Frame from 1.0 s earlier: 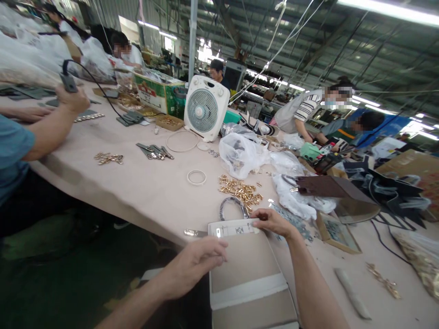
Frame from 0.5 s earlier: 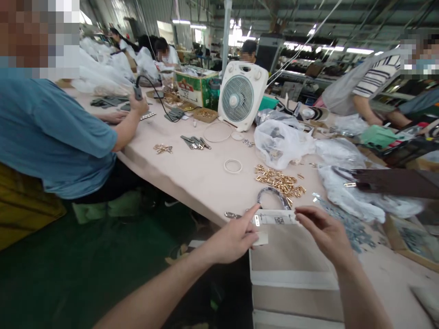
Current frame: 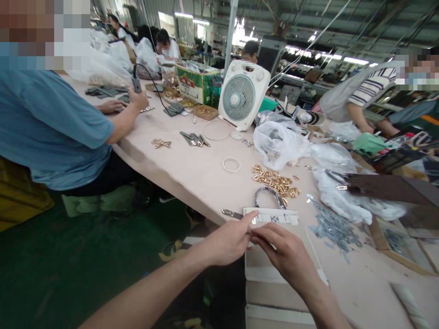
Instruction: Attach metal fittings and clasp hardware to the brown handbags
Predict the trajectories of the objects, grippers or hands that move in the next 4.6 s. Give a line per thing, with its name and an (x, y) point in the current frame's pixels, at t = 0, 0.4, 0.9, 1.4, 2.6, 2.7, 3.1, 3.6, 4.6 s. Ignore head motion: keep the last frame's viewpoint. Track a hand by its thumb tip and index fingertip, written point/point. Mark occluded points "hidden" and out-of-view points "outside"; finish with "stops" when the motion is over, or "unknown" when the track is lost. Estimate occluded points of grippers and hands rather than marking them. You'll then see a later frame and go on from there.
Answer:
beige-lined handbag panel with handle: (283, 272) (277, 274) (284, 265) (280, 261) (274, 263) (272, 263) (275, 272) (277, 272) (274, 262)
strip of white tape: (253, 241) (250, 247) (254, 260) (251, 256) (250, 230) (249, 233) (247, 238) (244, 245) (239, 270)
left hand: (252, 237)/(262, 215) (255, 240)/(254, 249) (257, 257)/(261, 263) (260, 252)/(260, 258) (246, 230)/(253, 206) (245, 231)/(253, 206) (246, 236)/(255, 215) (250, 240)/(248, 248) (249, 270)/(247, 274)
right hand: (257, 239)/(250, 234) (260, 245)/(257, 248) (289, 217)/(287, 218) (278, 215)/(276, 219) (278, 209)/(277, 203) (277, 212)/(276, 205) (252, 236)/(247, 232) (255, 241)/(251, 243) (255, 215)/(253, 218)

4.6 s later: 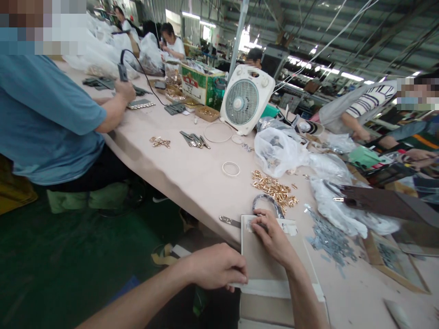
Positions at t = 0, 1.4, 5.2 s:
beige-lined handbag panel with handle: (273, 276) (289, 282) hidden
dark brown handbag panel with handle: (392, 207) hidden outside
right hand: (254, 224)/(252, 227) (244, 253)/(270, 232) (436, 204)/(426, 206)

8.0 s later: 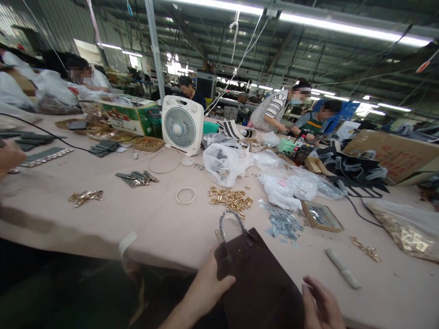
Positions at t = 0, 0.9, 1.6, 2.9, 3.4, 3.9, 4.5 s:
dark brown handbag panel with handle: (261, 283) (249, 263) (233, 251) (262, 290) stops
gold twist-lock clasp: hidden hidden hidden (242, 254) (254, 276) (255, 284) (256, 285)
left hand: (230, 278)/(229, 243) (230, 255)/(234, 258) (228, 255)/(230, 258) (243, 260)/(246, 248) (256, 287)/(253, 275) (264, 301)/(257, 279) (261, 299)/(254, 276)
right hand: (298, 281)/(302, 270) (239, 202)/(239, 192) (213, 187)/(209, 185) (247, 251)/(245, 248) (256, 282)/(252, 277) (262, 287)/(258, 283) (271, 283)/(252, 274)

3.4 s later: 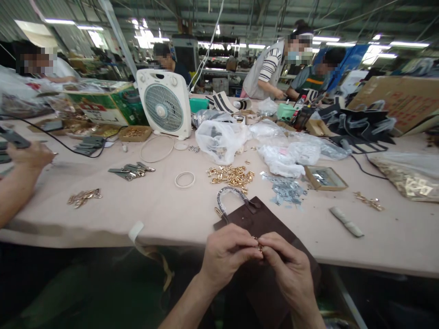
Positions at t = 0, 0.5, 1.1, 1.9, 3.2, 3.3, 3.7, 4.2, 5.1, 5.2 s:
dark brown handbag panel with handle: (269, 254) (269, 254) (269, 254) (269, 254) (261, 262) (262, 261) (263, 260) stops
gold twist-lock clasp: (260, 246) (262, 253) (263, 254) (268, 257) (251, 214) (251, 211) (251, 211) (249, 211) stops
left hand: (263, 256)/(259, 245) (272, 268)/(262, 249) (269, 266)/(260, 247) (274, 273)/(264, 254) (228, 232)/(214, 217) (237, 235)/(229, 218) (237, 222)/(239, 214) stops
right hand: (262, 250)/(259, 247) (270, 254)/(265, 251) (278, 249)/(258, 244) (274, 268)/(273, 268) (251, 217)/(250, 210) (253, 216)/(252, 209) (255, 214)/(254, 209) (253, 213)/(250, 209) (254, 214)/(246, 208) (253, 215)/(246, 209)

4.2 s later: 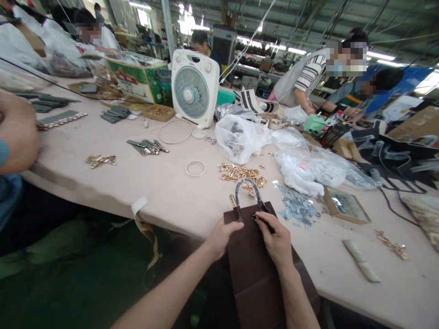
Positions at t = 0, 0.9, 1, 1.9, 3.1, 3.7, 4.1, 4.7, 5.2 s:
dark brown handbag panel with handle: (261, 272) (262, 271) (262, 271) (262, 271) (267, 262) (255, 245) (254, 244) (250, 251) (259, 269)
small gold metal fitting: hidden hidden hidden hidden hidden hidden hidden (272, 184) (248, 213)
left hand: (244, 225)/(246, 217) (246, 225)/(248, 216) (246, 225)/(248, 217) (247, 223)/(248, 217) (238, 229)/(235, 223) (234, 213)/(233, 211) stops
right hand: (260, 221)/(257, 215) (259, 222)/(253, 214) (258, 222)/(252, 214) (256, 222)/(248, 213) (257, 233)/(248, 215) (273, 205)/(270, 199) (269, 184)/(265, 184) (270, 182)/(270, 183) (250, 219)/(250, 215)

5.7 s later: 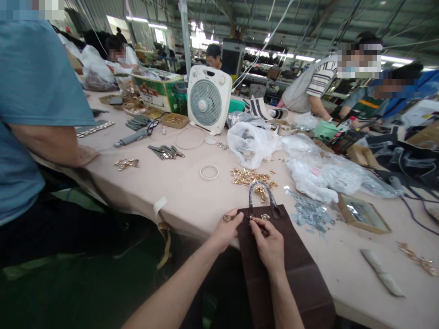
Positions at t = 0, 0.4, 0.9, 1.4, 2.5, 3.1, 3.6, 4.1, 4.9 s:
dark brown handbag panel with handle: (280, 269) (280, 266) (279, 256) (267, 245) (268, 253) (273, 269) (275, 270) (274, 272) (275, 267)
small gold metal fitting: hidden hidden hidden (282, 185) (288, 189) (284, 229) (287, 225) (288, 222) (287, 215)
left hand: (247, 214)/(250, 213) (244, 214)/(248, 211) (243, 212)/(240, 204) (244, 212)/(244, 207) (241, 215)/(245, 212) (243, 217)/(246, 212) (251, 201)/(259, 194) (279, 211)/(281, 213) (272, 208)/(268, 207)
right hand: (253, 223)/(252, 220) (251, 222)/(249, 220) (253, 217)/(250, 211) (283, 188)/(280, 184) (289, 192)/(286, 189) (286, 230)/(290, 224) (288, 229)/(286, 225) (289, 225)/(287, 224) (289, 215)/(288, 215)

